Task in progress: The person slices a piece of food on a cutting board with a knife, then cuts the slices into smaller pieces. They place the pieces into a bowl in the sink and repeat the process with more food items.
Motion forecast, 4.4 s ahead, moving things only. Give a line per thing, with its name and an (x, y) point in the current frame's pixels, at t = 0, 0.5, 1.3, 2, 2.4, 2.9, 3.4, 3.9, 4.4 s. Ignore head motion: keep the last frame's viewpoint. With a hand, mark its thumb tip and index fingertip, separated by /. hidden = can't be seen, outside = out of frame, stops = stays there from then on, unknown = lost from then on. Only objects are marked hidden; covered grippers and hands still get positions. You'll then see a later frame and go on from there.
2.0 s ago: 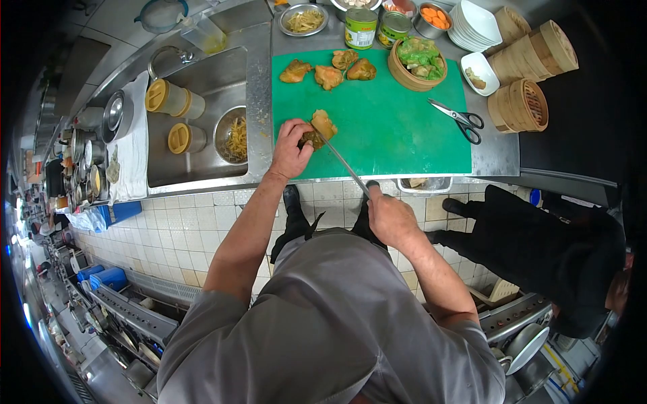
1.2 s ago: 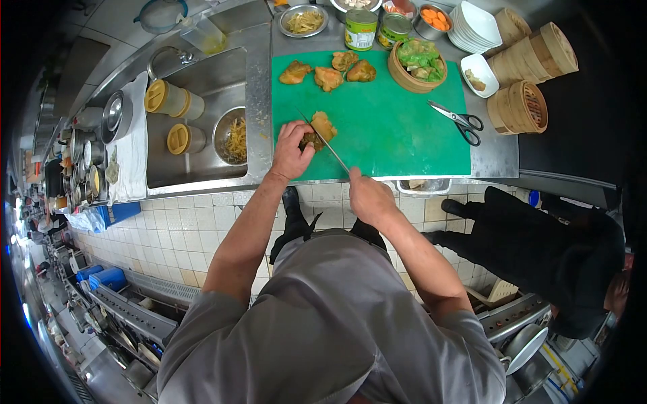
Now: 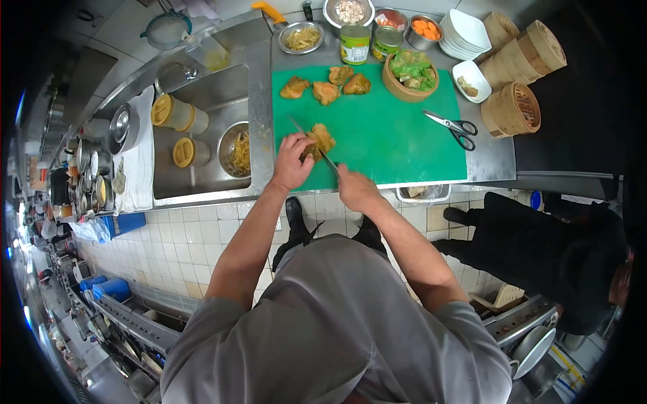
steel kitchen knife: (320, 153) (324, 151) (328, 153) (329, 162) (349, 175) (340, 171) (336, 175) (330, 172) (328, 171)
right hand: (345, 180)/(345, 174) (345, 177)/(349, 175) (348, 182)/(349, 178) (347, 181)/(347, 176) (382, 207)/(383, 199) (364, 203)/(367, 195) (368, 216)/(367, 205) (361, 210)/(359, 201) (356, 204)/(355, 196)

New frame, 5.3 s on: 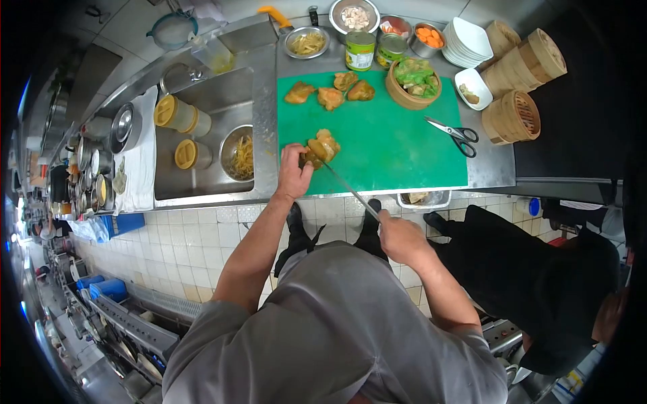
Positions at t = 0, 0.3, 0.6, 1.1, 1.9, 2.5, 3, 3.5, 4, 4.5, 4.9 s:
steel kitchen knife: (352, 190) (341, 179) (335, 180) (331, 175) (330, 173) (333, 179) (327, 174) (335, 184) stops
right hand: (385, 227)/(386, 219) (373, 219)/(371, 208) (369, 221)/(366, 209) (360, 210)/(358, 202) (352, 198)/(351, 190) (367, 218)/(364, 206) (352, 204)/(350, 195) (363, 217)/(362, 208) (362, 212)/(360, 204) (369, 222)/(367, 211) (364, 221)/(362, 211)

